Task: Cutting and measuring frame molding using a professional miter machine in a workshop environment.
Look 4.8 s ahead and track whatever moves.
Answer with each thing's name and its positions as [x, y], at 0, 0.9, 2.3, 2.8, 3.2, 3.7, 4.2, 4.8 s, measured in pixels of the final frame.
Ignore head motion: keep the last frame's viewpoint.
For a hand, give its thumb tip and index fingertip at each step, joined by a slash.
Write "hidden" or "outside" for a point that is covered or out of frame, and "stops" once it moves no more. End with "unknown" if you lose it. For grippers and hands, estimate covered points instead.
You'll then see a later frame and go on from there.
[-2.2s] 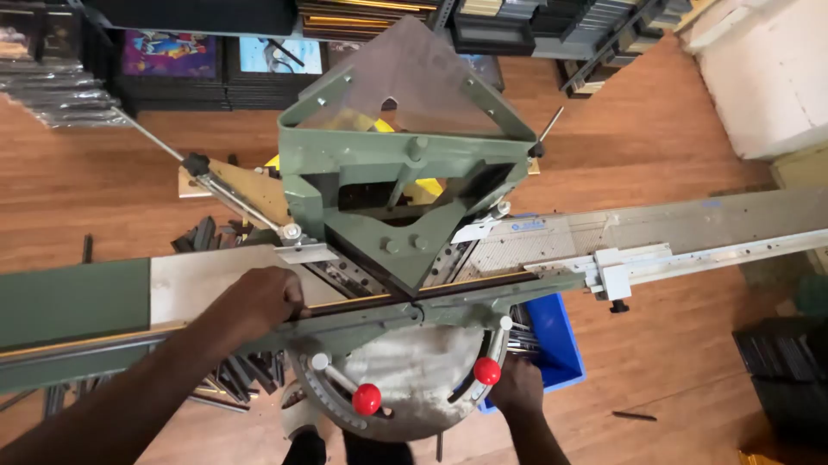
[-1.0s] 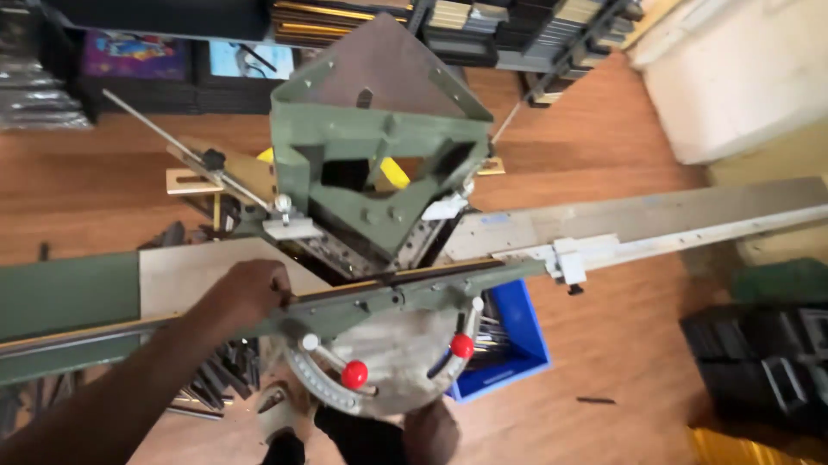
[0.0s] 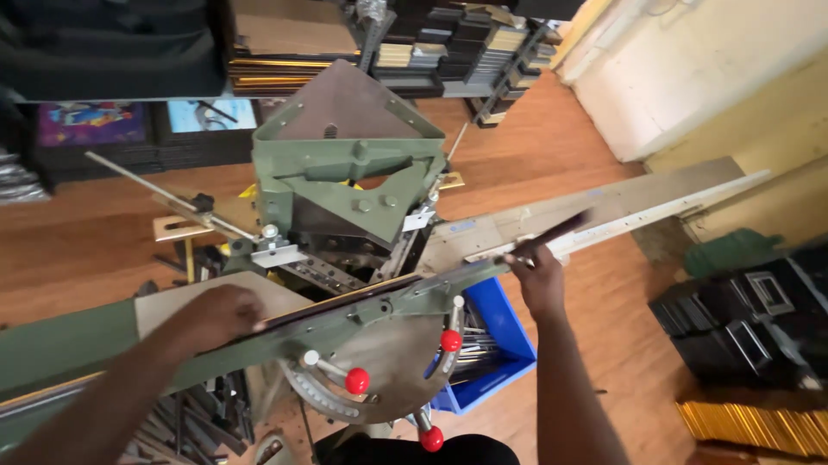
long black and gold molding strip: [269, 323] [253, 339] [261, 334] [261, 332] [260, 335] [265, 331] [260, 331] [251, 334]
miter machine lever with red knob: [431, 438] [428, 444] [468, 380] [479, 360] [479, 354] [484, 341] [458, 386] [421, 450]
left hand: [258, 327]/[257, 322] [233, 342]/[236, 341] [241, 335]/[241, 335] [241, 340]/[241, 339] [242, 340]/[242, 339] [243, 335]/[243, 334] stops
right hand: [506, 256]/[516, 254] [400, 424]/[414, 410] [442, 374]/[451, 371] [457, 356]/[463, 353] [455, 356]/[461, 353] [457, 344]/[460, 332] unknown

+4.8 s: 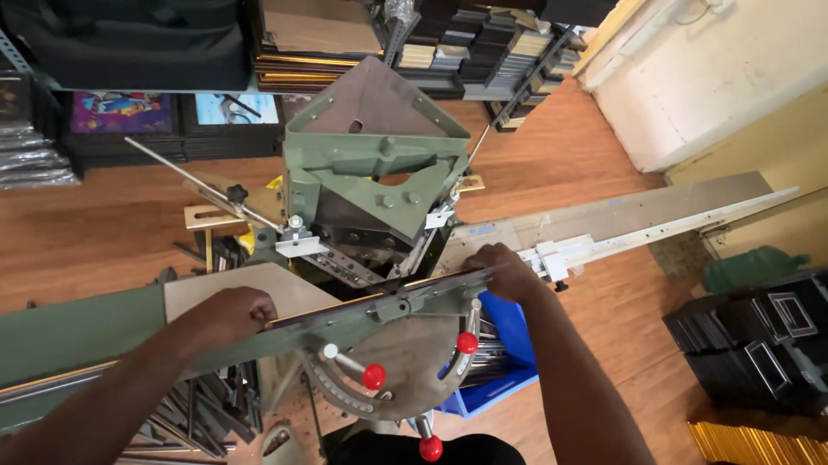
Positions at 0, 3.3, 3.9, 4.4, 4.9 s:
long black and gold molding strip: [272, 324] [387, 296] [312, 321] [305, 323] [297, 324]
miter machine lever with red knob: [431, 447] hidden hidden [488, 386] [488, 377]
left hand: [263, 325]/[269, 321] [373, 292]/[366, 296] [304, 327]/[300, 316] [297, 326]/[291, 318] [285, 325]/[284, 324]

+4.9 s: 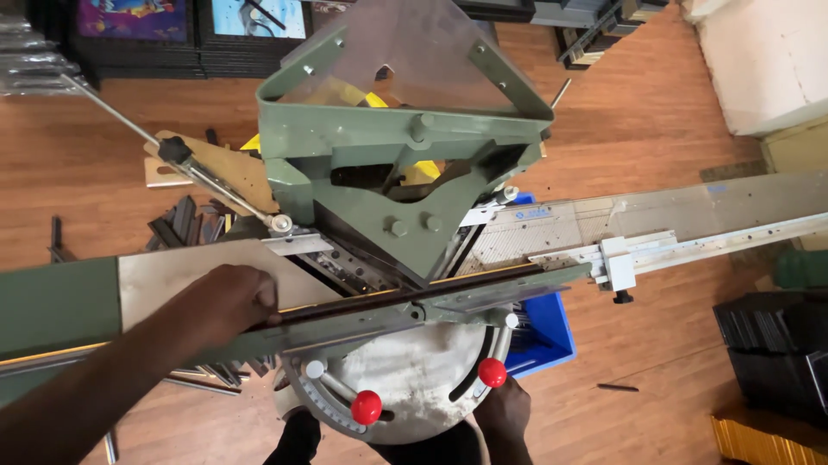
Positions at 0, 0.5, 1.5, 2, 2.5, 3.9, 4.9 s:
miter machine lever with red knob: [502, 408] [493, 420] [499, 406] [516, 376] [515, 365] [435, 459] [435, 459]
short cut molding piece: hidden hidden hidden hidden hidden [474, 284] [539, 347]
left hand: [269, 314]/[269, 312] [271, 312]/[267, 313] [270, 311]/[271, 310] [270, 310]/[266, 313] [272, 306]/[263, 306] [269, 321]/[269, 313] [292, 302]/[296, 291]
right hand: [479, 390]/[485, 379] [466, 390]/[478, 386] [472, 383]/[485, 376] [491, 361]/[499, 356] [491, 359]/[499, 355] [548, 330]/[547, 300] [532, 396]/[532, 402]

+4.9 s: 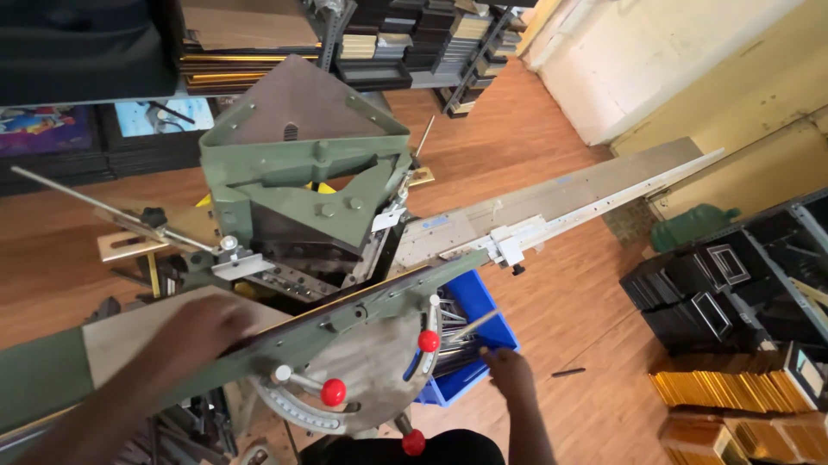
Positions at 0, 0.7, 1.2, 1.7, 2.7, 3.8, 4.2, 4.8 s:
long black and gold molding strip: [254, 340] [248, 347] [239, 347] [237, 343] [241, 344] [248, 348] stops
miter machine lever with red knob: [413, 442] [426, 426] [456, 383] [432, 410] [457, 370] [460, 350] [452, 396] [461, 337]
left hand: [246, 331]/[247, 323] [230, 352]/[228, 346] [225, 349]/[218, 352] [221, 347]/[217, 347] [225, 352]/[220, 350] stops
right hand: [478, 366]/[480, 371] [402, 424]/[415, 407] [430, 369]/[438, 368] [404, 392]/[415, 364] [431, 366]/[440, 365] [439, 345]/[445, 339] [428, 387]/[439, 379] [442, 339]/[444, 329]

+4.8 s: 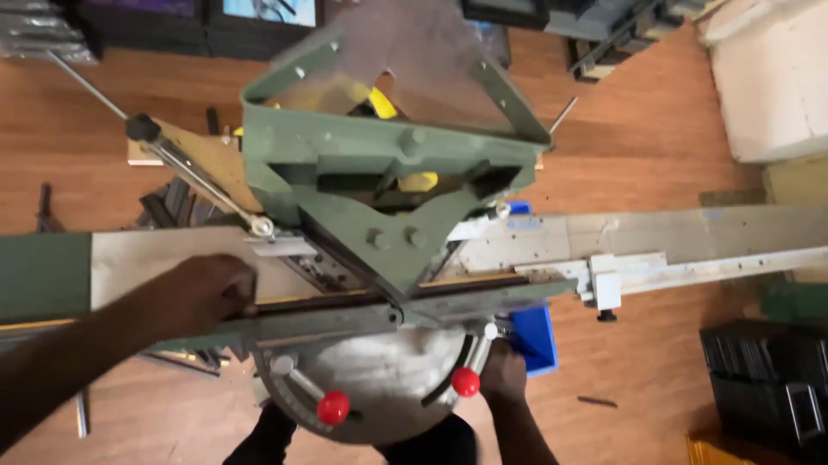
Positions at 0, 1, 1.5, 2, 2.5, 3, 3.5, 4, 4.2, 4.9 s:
long black and gold molding strip: [264, 307] [247, 304] [248, 307] [253, 302] [220, 289] [319, 289] [250, 304] stops
miter machine lever with red knob: [502, 372] [404, 464] [404, 464] [404, 464] [404, 464] [404, 464] [403, 450] [476, 401] [480, 400] [495, 380]
short cut molding piece: hidden [468, 278] [476, 283] [589, 330] [547, 386] hidden hidden hidden hidden hidden
left hand: [246, 305]/[241, 297] [250, 299]/[244, 295] [251, 300]/[244, 294] [246, 296]/[239, 291] [161, 289]/[164, 287] [308, 280]/[320, 284] [234, 304]/[228, 298] [228, 301]/[230, 301] stops
right hand: [478, 353]/[485, 343] [498, 374]/[501, 349] [497, 301]/[482, 281] [531, 359]/[543, 344] [517, 423]/[527, 402] [411, 420]/[432, 397] [390, 436]/[407, 434] [456, 377]/[465, 377] [457, 375]/[468, 372] [466, 362]/[476, 355]

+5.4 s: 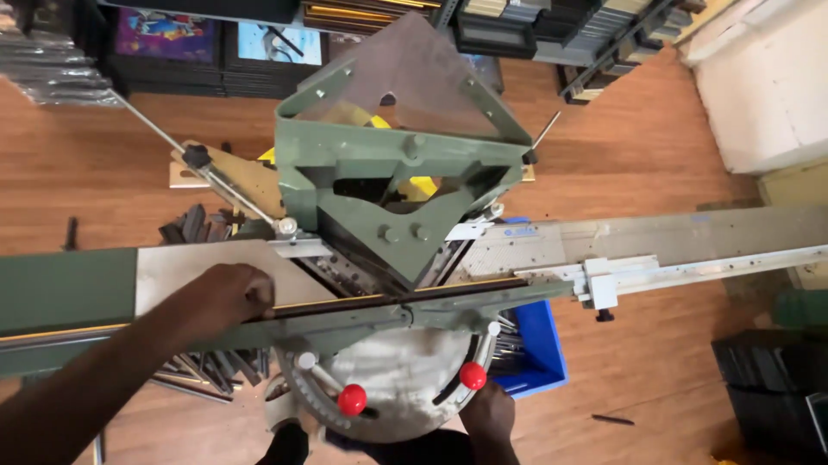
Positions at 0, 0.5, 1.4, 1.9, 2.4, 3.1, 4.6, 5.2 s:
long black and gold molding strip: [279, 310] [278, 312] [266, 320] [257, 312] [243, 311] [271, 306] stops
miter machine lever with red knob: [488, 411] [509, 377] [454, 453] [454, 453] [454, 453] [448, 436] [499, 389] [501, 379]
short cut molding piece: hidden hidden [469, 291] [575, 310] [538, 391] hidden hidden hidden
left hand: [264, 311]/[263, 310] [265, 310]/[262, 307] [277, 300]/[259, 307] [269, 295]/[258, 295] [223, 308]/[232, 301] [248, 307]/[254, 304] [257, 306]/[258, 305] [258, 301]/[258, 301]
right hand: [467, 387]/[477, 387] [481, 363]/[490, 351] [527, 336]/[528, 312] [555, 320]/[562, 314] [540, 416]/[558, 418] [425, 410]/[439, 402] [475, 370]/[483, 365] [470, 359]/[482, 352]

